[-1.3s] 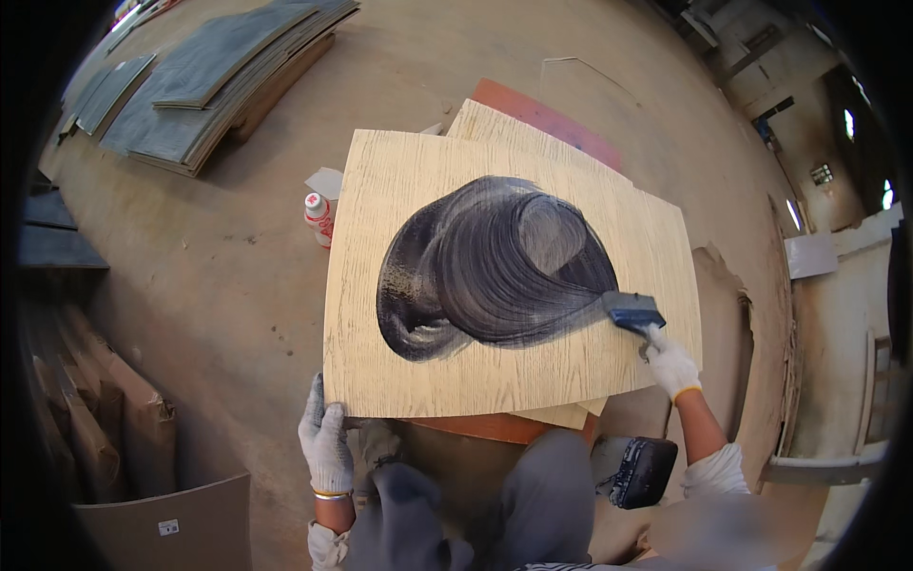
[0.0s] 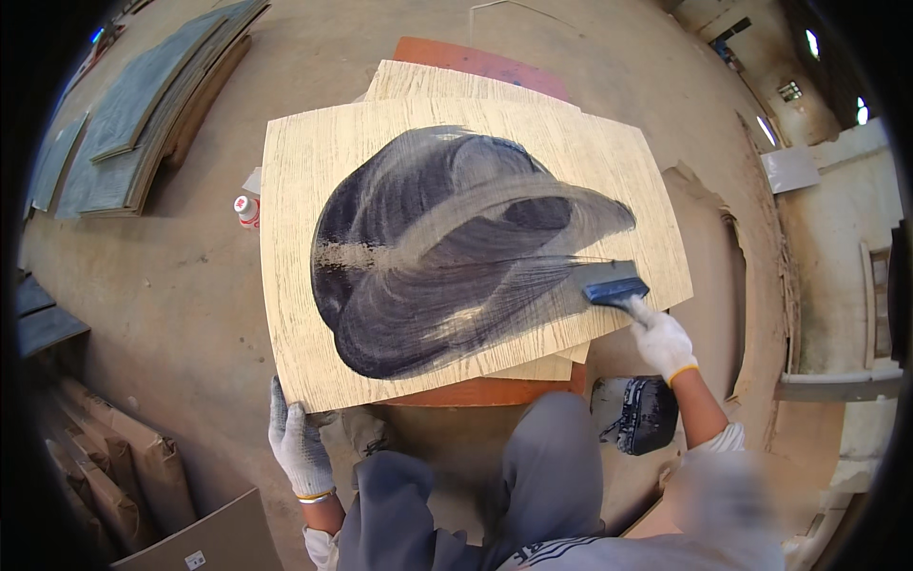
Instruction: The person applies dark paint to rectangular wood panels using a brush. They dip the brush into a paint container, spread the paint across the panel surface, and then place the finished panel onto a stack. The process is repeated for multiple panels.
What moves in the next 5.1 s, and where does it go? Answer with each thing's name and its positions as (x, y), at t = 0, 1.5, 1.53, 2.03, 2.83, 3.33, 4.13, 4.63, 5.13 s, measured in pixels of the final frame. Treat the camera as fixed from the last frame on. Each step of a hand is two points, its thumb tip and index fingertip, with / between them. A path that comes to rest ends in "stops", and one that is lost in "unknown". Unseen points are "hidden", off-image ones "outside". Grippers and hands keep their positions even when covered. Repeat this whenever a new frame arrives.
wide paint brush: (618, 293) (550, 127) (540, 122) (617, 171) (622, 135) (585, 143) (549, 132) (561, 129) (450, 117)
left hand: (290, 404)/(278, 378) (301, 405)/(287, 379) (302, 405)/(289, 379) (301, 406)/(287, 384) (264, 418)/(268, 396) (263, 420)/(268, 400) (272, 419)/(270, 396) (282, 417)/(272, 399) (300, 421)/(276, 399)
right hand: (628, 327)/(621, 301) (557, 145)/(554, 143) (549, 142)/(547, 141) (627, 191)/(623, 182) (639, 155)/(635, 142) (617, 162)/(607, 147) (578, 147)/(570, 142) (576, 145)/(571, 140) (474, 132)/(475, 132)

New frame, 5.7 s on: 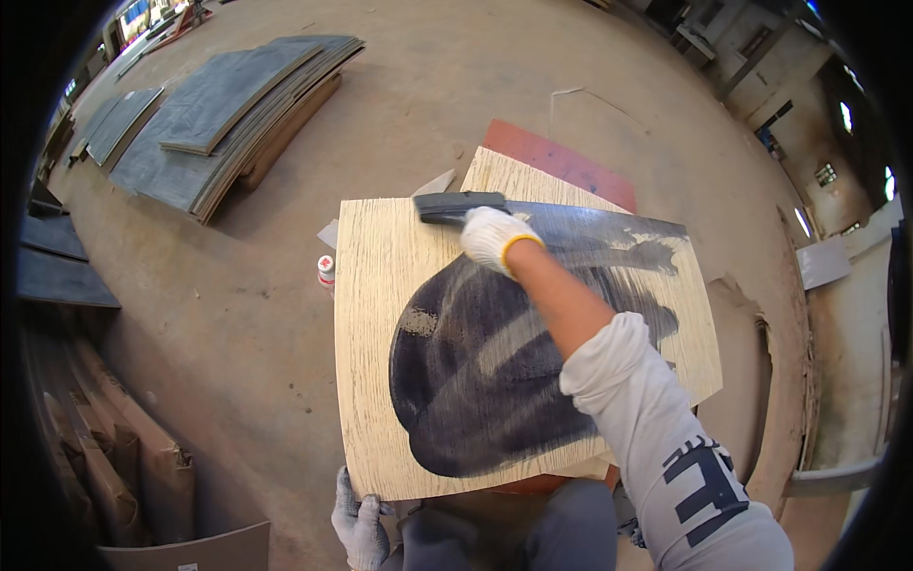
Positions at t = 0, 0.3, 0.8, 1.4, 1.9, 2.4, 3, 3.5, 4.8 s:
wide paint brush: (462, 211) (503, 223) (419, 226) (406, 212) (436, 270) (413, 245) (415, 241) (432, 229) (435, 334)
light wood-grain panel with dark paint: (525, 340) (528, 333) (524, 338) (531, 321) (533, 319) (531, 319) (531, 321) (538, 330) (535, 314)
left hand: (376, 494)/(348, 465) (377, 499)/(352, 466) (407, 508)/(375, 465) (419, 486)/(394, 441) (419, 480)/(393, 437) (419, 477)/(390, 435) (417, 477)/(388, 437) (412, 473)/(385, 436) (376, 478)/(380, 449)
right hand: (475, 241)/(474, 243) (513, 242)/(511, 241) (447, 250)/(448, 250) (423, 236)/(425, 234) (481, 290)/(463, 268) (450, 235)/(432, 224) (455, 234)/(429, 224) (472, 228)/(448, 219) (487, 358)/(460, 343)

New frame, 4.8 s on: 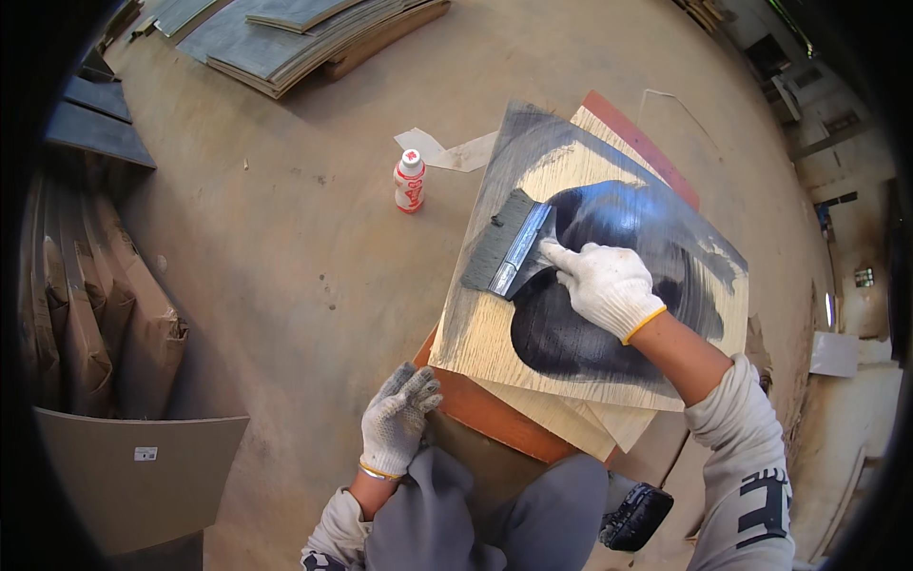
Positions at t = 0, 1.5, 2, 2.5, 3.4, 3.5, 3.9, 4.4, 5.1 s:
wide paint brush: (522, 250) (561, 240) (650, 261) (653, 224) (560, 159) (563, 177) (599, 186) (535, 217) (645, 202)
left hand: (398, 395)/(408, 364) (384, 393)/(390, 367) (363, 394)/(369, 366) (413, 389)/(395, 343) (428, 394)/(404, 348) (430, 395)/(406, 348) (434, 391)/(410, 346) (423, 396)/(405, 352) (434, 391)/(407, 343)
right hand: (569, 289)/(544, 267) (600, 270)/(585, 247) (669, 286)/(662, 260) (664, 241)/(659, 233) (592, 190)/(582, 183) (606, 192)/(593, 185) (619, 209)/(604, 197) (585, 237)/(568, 226) (658, 222)/(648, 211)

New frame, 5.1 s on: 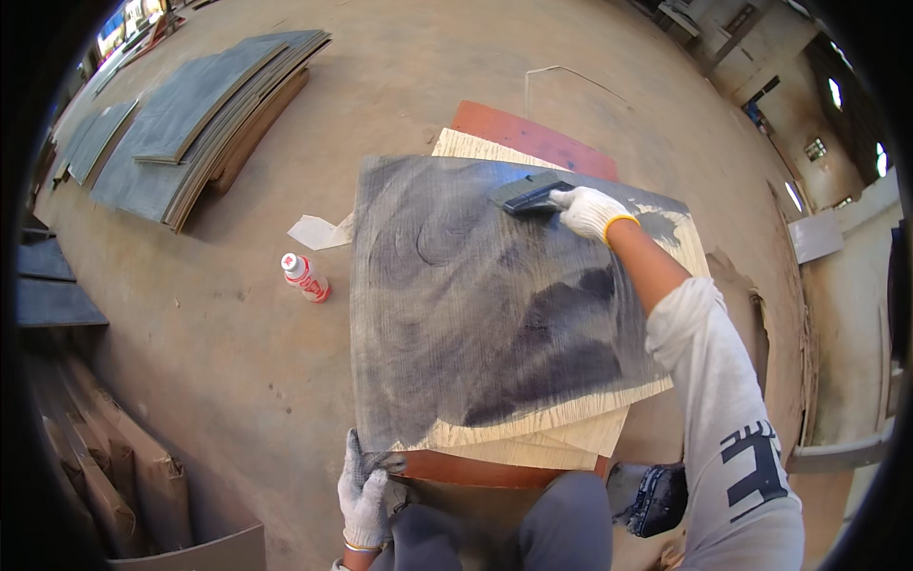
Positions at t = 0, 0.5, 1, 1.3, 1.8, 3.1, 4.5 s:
wide paint brush: (536, 198) (568, 330) (505, 382) (592, 363) (577, 343) (566, 387) (467, 381)
light wood-grain panel with dark paint: (525, 295) (521, 298) (523, 299) (525, 290) (513, 280) (537, 262) (537, 262)
left hand: (380, 472)/(348, 432) (376, 476)/(348, 438) (377, 474)/(347, 435) (375, 475)/(352, 436) (367, 477)/(354, 440) (292, 482)/(280, 458) (465, 368)/(453, 364)
right hand: (556, 214)/(545, 206) (606, 352)/(590, 326) (563, 392)/(532, 375) (660, 365)/(649, 333) (599, 298)/(598, 288) (576, 357)/(571, 333) (673, 418)/(673, 396)

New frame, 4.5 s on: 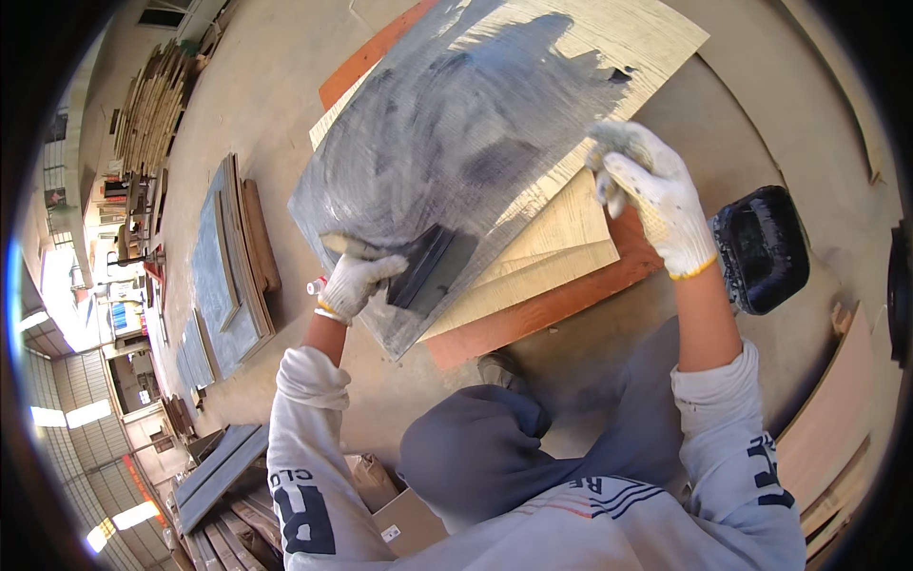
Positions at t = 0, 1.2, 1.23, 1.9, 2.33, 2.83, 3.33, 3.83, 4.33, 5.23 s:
wide paint brush: (419, 266) (559, 117) (558, 114) (514, 147) (554, 114) (573, 105) (630, 36) (643, 31) (635, 68) (641, 117)
light wood-grain panel with dark paint: (478, 128) (478, 128) (478, 128) (478, 128) (478, 128) (478, 128) (478, 128) (478, 128) (511, 110) (553, 102)
left hand: (403, 261)/(400, 263) (557, 103)/(545, 103) (558, 101)/(546, 101) (508, 130)/(494, 130) (554, 98)/(541, 94) (572, 80)/(562, 80) (631, 21)/(624, 18) (648, 15)/(641, 15) (632, 48)/(623, 47) (651, 99)/(640, 92)
right hand: (611, 156)/(591, 131) (640, 191)/(630, 178) (640, 195)/(629, 183) (658, 198)/(646, 190) (631, 196)/(616, 189) (731, 236)/(718, 222) (759, 298)/(756, 278) (652, 196)/(636, 196) (578, 179)/(571, 190) (663, 297)/(655, 282)

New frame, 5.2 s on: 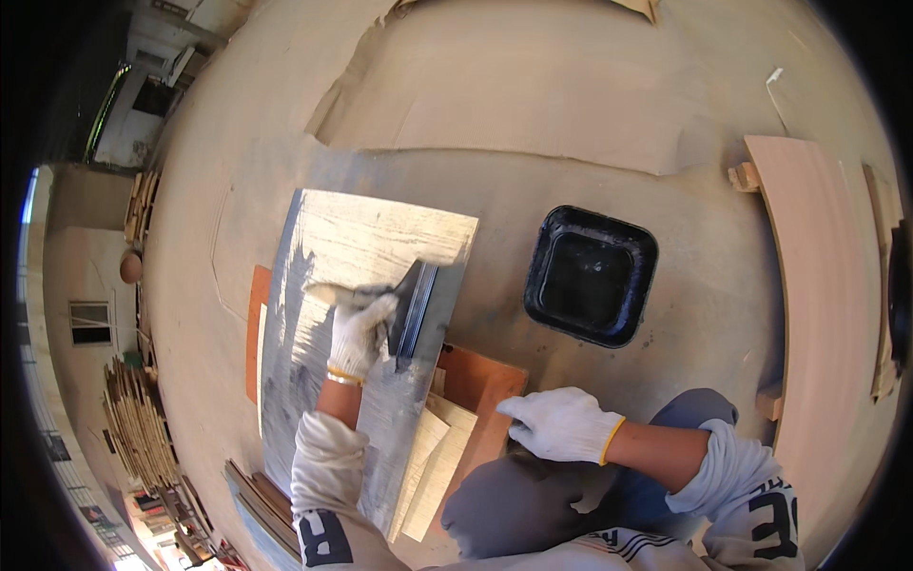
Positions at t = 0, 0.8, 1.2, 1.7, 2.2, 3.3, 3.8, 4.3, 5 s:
wide paint brush: (405, 307) (403, 221) (378, 239) (380, 236) (409, 237) (356, 234) (328, 214) (311, 210) (301, 219)
left hand: (396, 290)/(390, 284) (366, 213)/(365, 202) (343, 263)/(336, 249) (360, 286)/(359, 250) (377, 265)/(381, 249) (328, 262)/(344, 245) (308, 243)/(319, 226) (285, 234)/(297, 217) (284, 242)/(292, 228)
right hand: (517, 429)/(512, 413) (502, 424)/(504, 420) (497, 422)/(499, 413) (496, 424)/(501, 418) (492, 425)/(495, 419) (497, 405)/(502, 397) (492, 424)/(498, 409) (519, 426)/(516, 398) (516, 423)/(517, 400)

